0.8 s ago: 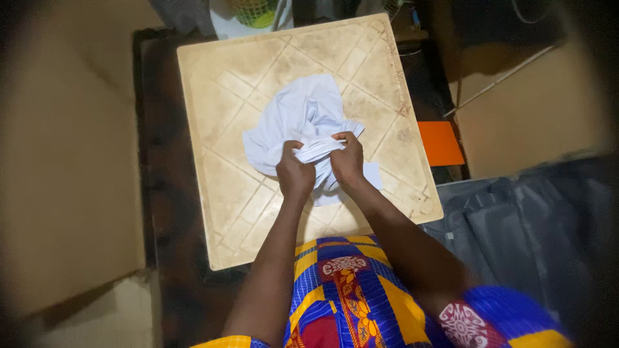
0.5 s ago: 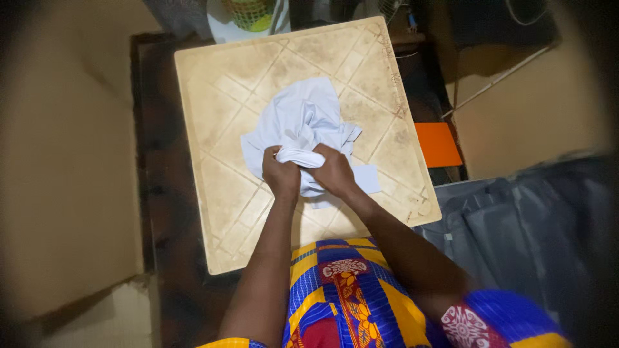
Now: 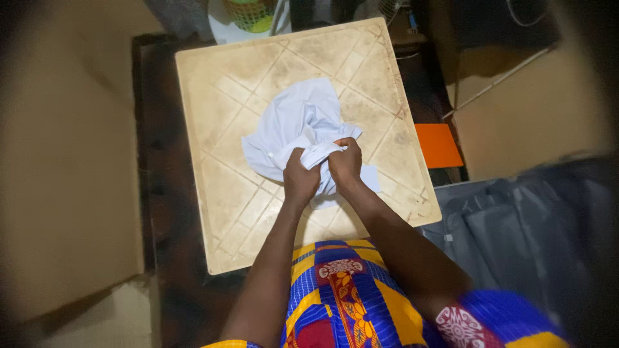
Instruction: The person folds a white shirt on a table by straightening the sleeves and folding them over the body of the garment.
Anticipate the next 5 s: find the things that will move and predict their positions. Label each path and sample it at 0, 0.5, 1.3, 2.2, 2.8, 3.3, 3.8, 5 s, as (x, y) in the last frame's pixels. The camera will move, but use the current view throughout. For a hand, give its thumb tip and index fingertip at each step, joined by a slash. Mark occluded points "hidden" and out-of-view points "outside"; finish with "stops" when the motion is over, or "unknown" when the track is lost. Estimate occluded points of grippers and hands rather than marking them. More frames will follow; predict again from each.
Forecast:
left hand: (318, 158)/(311, 153) (287, 164)/(282, 152) (302, 168)/(300, 157) (316, 172)/(310, 171) (290, 163)/(285, 159) (310, 169)/(315, 168) (294, 165)/(305, 154) (268, 156)/(281, 157)
right hand: (330, 151)/(333, 146) (309, 168)/(313, 161) (319, 176)/(318, 166) (328, 167)/(334, 154) (312, 176)/(316, 162) (330, 166)/(330, 150) (318, 177)/(318, 151) (372, 126)/(365, 125)

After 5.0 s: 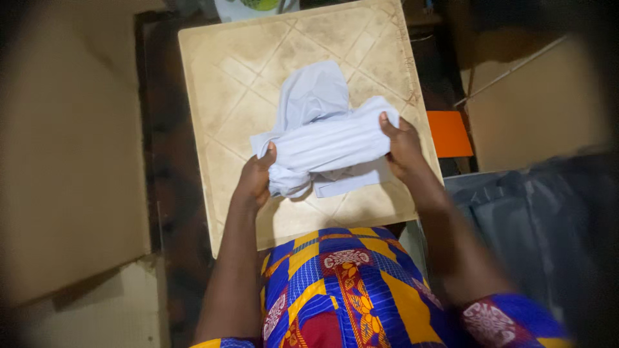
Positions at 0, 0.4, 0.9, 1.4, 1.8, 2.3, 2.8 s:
white shirt: (319, 133) (315, 137) (308, 139) (304, 156) (298, 153) (299, 153) (282, 112)
left hand: (273, 143)/(286, 145) (223, 142)/(234, 147) (177, 145)/(180, 155) (212, 213)/(194, 214) (242, 197)/(233, 188) (244, 170)/(244, 183) (118, 101)/(138, 95)
right hand: (381, 117)/(375, 115) (446, 99)/(438, 102) (495, 96)/(487, 98) (424, 179)/(430, 181) (407, 185)/(416, 159) (413, 194)/(412, 184) (479, 135)/(477, 121)

